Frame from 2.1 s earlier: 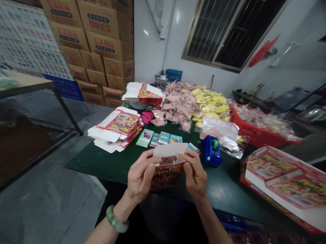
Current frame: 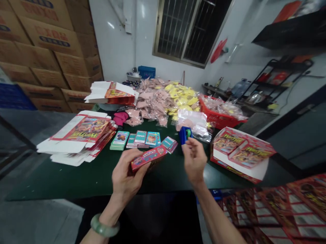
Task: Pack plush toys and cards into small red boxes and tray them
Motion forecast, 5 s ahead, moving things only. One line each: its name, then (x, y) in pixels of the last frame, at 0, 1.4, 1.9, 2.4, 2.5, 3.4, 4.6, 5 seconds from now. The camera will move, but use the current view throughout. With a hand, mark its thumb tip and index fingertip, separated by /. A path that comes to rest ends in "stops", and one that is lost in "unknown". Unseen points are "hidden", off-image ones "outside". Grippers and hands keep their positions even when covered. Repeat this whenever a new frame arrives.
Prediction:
small red printed box: (149, 161) (149, 159) (150, 159) (151, 158) (152, 159) (169, 154) (228, 146) (228, 146)
left hand: (147, 162)/(142, 154) (146, 159)/(141, 151) (147, 163)/(143, 152) (147, 162)/(146, 152) (147, 162)/(151, 153) (168, 155)/(174, 140) (222, 143)/(226, 132) (95, 135)/(86, 125)
right hand: (185, 146)/(188, 139) (187, 144)/(187, 145) (160, 160)/(169, 142) (152, 155)/(165, 146) (153, 155)/(165, 147) (234, 166)/(234, 161) (250, 147)/(263, 135) (134, 134)/(130, 132)

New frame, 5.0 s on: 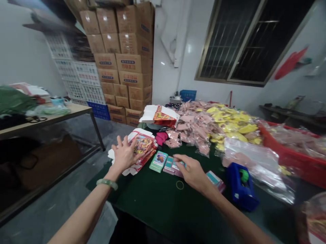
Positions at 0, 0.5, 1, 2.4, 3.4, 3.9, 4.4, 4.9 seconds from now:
small red printed box: (138, 146) (133, 148) (172, 201) (194, 202) (202, 208) (196, 199) (200, 204) (200, 204)
left hand: (143, 151)/(139, 141) (140, 159)/(128, 142) (173, 200)/(172, 194) (185, 180)/(183, 180) (192, 196)/(204, 195) (193, 195)/(197, 187) (197, 204)/(187, 184) (197, 202)/(186, 184)
right hand: (177, 161)/(173, 157) (136, 135)/(140, 133) (153, 176)/(157, 184) (220, 194)/(213, 188) (225, 208)/(220, 201) (223, 205)/(227, 190) (255, 180)/(255, 185) (253, 187)/(254, 187)

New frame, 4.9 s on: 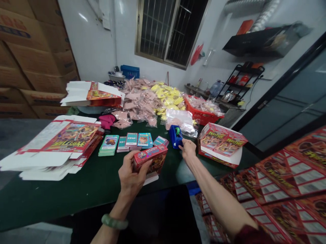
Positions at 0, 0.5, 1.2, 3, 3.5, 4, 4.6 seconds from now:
small red printed box: (151, 161) (152, 162) (153, 163) hidden hidden hidden (127, 181)
white plush toy in clear bag: hidden hidden hidden hidden hidden (176, 128) (172, 171)
left hand: (148, 161)/(138, 152) (148, 160)/(138, 152) (151, 164)/(156, 151) unknown
right hand: (182, 137)/(182, 137) (181, 145)/(180, 148) (157, 157)/(159, 169) (168, 130)/(164, 129) (175, 108)/(177, 107) (179, 130)/(179, 131) (174, 170)/(159, 165)

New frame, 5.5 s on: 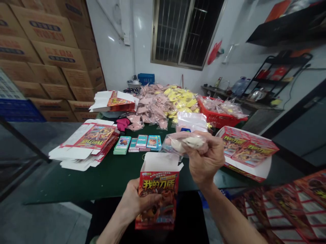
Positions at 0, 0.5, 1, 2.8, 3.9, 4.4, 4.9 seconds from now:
small red printed box: (158, 197) (160, 179) (162, 175) hidden (93, 191) (98, 190) (141, 176)
white plush toy in clear bag: (186, 143) (168, 161) (167, 164) hidden hidden hidden hidden
colorful picture card: hidden hidden hidden (152, 142) (152, 142) (150, 142) (176, 133)
left hand: (163, 196)/(164, 188) (162, 189)/(160, 182) (163, 185)/(160, 179) unknown
right hand: (180, 143)/(192, 142) (170, 171)/(175, 159) (178, 163)/(171, 160) (150, 140)/(148, 136) (140, 145)/(141, 148) (142, 141)/(143, 145) (174, 134)/(178, 117)

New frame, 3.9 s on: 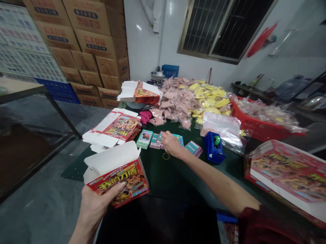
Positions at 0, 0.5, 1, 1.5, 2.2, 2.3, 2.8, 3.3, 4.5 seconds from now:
small red printed box: (118, 182) (124, 183) (168, 180) (176, 182) (180, 168) (182, 169) (181, 173) (182, 175) (179, 175)
colorful picture card: (174, 140) (173, 140) (219, 140) hidden hidden hidden hidden hidden hidden
left hand: (123, 182)/(115, 170) (129, 184)/(123, 176) (168, 189)/(167, 176) (178, 193)/(177, 178) (173, 172)/(163, 156) (172, 172)/(169, 160) (171, 158)/(166, 146) (168, 164)/(169, 165) (173, 174)/(174, 167)
right hand: (162, 141)/(162, 145) (166, 138)/(166, 142) (227, 145)/(242, 124) (206, 177)/(191, 171) (197, 167)/(206, 154) (192, 166)/(199, 153) (202, 167)/(203, 159) (202, 176)/(198, 167) (195, 178)/(194, 171)

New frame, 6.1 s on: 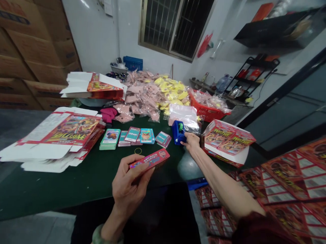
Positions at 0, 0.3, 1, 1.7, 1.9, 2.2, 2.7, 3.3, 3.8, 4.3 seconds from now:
small red printed box: (150, 163) (149, 163) (150, 165) (151, 164) (151, 163) (150, 165) (247, 153) (239, 146) hidden hidden
small red printed box: (64, 131) (64, 131) (64, 131) (64, 131) (64, 131) (64, 131) (64, 131) (64, 131) (61, 134) (60, 144)
left hand: (149, 169)/(150, 166) (148, 168)/(149, 165) (149, 168)/(148, 164) (146, 170)/(158, 162) (147, 169)/(157, 156) (156, 166)/(152, 157) (198, 168)/(212, 155) (171, 169)/(179, 161) (61, 153)/(61, 144) (55, 156)/(29, 138)
right hand: (185, 131)/(185, 132) (183, 137)/(184, 136) (173, 164)/(175, 153) (156, 165)/(166, 151) (150, 168)/(162, 154) (163, 178)/(170, 158) (263, 152)/(259, 145) (245, 141)/(255, 135) (90, 118)/(87, 119) (65, 115)/(74, 119)

